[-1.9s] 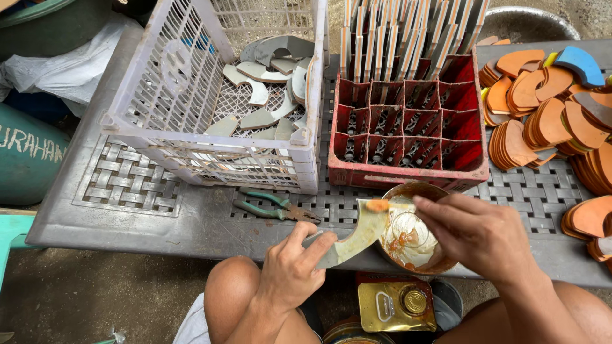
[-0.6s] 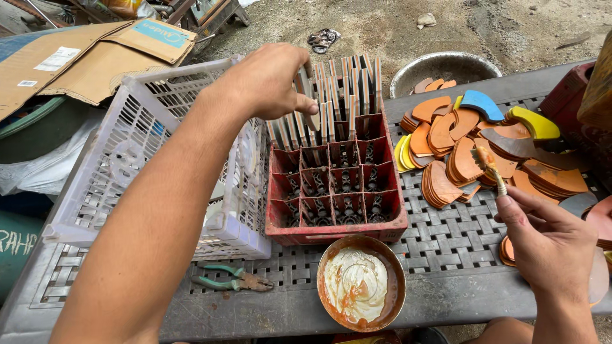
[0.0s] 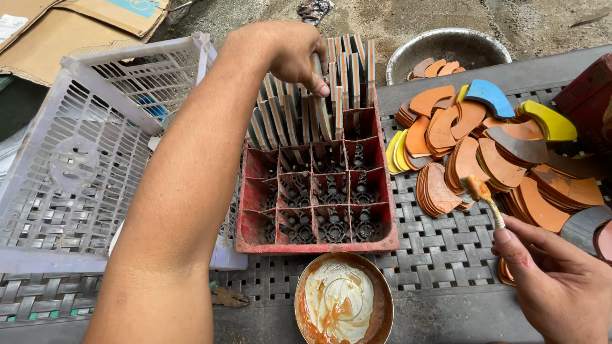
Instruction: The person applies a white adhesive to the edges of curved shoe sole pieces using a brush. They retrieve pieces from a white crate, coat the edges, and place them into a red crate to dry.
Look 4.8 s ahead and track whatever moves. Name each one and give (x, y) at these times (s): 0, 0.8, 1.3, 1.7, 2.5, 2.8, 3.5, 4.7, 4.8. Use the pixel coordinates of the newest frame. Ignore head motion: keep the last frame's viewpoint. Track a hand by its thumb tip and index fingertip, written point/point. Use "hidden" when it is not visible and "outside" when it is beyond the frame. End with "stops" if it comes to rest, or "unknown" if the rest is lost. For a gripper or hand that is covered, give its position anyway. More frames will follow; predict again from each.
small glue brush: (489, 203) (482, 207) (473, 210) (467, 211) (470, 217) (453, 223) (419, 225) (389, 242) (377, 265)
curved grey sole piece: (320, 96) (320, 115) hidden hidden hidden hidden hidden hidden hidden
curved grey sole piece: hidden hidden hidden hidden (165, 240) (165, 240) (174, 244) outside outside
left hand: (327, 96)/(321, 63) (329, 116)/(318, 90) (333, 136)/(317, 102) (331, 147)/(330, 86) (176, 237)/(168, 221) (195, 236)/(202, 211) (200, 255)/(211, 239) outside outside
right hand: (501, 235)/(508, 219) (494, 240)/(499, 225) (486, 243)/(493, 225) (483, 243)/(488, 226) (471, 240)/(476, 233) (465, 242)/(469, 233) (438, 252)/(441, 238) (408, 268)/(413, 250) (397, 287)/(402, 271)

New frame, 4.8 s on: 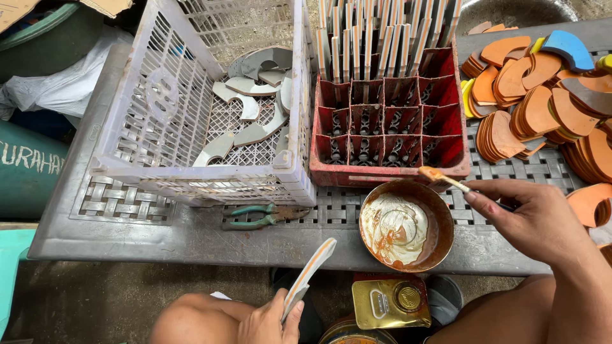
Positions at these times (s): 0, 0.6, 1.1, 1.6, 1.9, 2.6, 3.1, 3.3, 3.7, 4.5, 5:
small glue brush: (449, 181) (421, 195) (411, 212) (403, 227) (398, 237) (448, 220) (502, 201) (416, 240) (477, 224) (371, 190) (372, 190)
curved grey sole piece: (306, 278) (328, 287) (342, 226) (335, 225) (335, 224) (334, 224) (333, 227) (335, 227) (320, 234) (339, 221) (328, 221)
left hand: (296, 305)/(289, 291) (344, 318)/(330, 290) (380, 252)/(350, 229) (376, 251)/(345, 229) (374, 249)/(345, 229) (372, 245)/(345, 227) (374, 247)/(344, 228) (372, 247)/(346, 228) (341, 251)/(342, 236) (346, 241)/(352, 237) (342, 244)/(345, 237)
right hand: (472, 197)/(474, 186) (435, 212)/(441, 204) (401, 239)/(397, 231) (427, 236)/(425, 237) (435, 241)/(432, 243) (429, 241)/(428, 242) (532, 230)/(511, 216) (451, 266)/(440, 248) (520, 243)/(499, 234) (397, 220)/(387, 195) (392, 217)/(385, 193)

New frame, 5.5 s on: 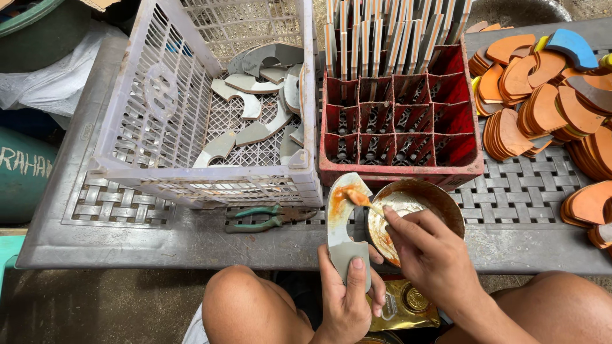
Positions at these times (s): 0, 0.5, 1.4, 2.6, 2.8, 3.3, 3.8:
small glue brush: (368, 204) (387, 189) (370, 231) (387, 235) (377, 234) (357, 238) (354, 229)
curved grey sole piece: (341, 232) (347, 235) (350, 235) (353, 243) (348, 236) stops
right hand: (396, 230)/(390, 205) (404, 221)/(399, 197) (411, 255)/(383, 227) (435, 256)/(400, 227) (422, 256)/(395, 228) (393, 257)/(373, 233) (388, 256)/(370, 229)

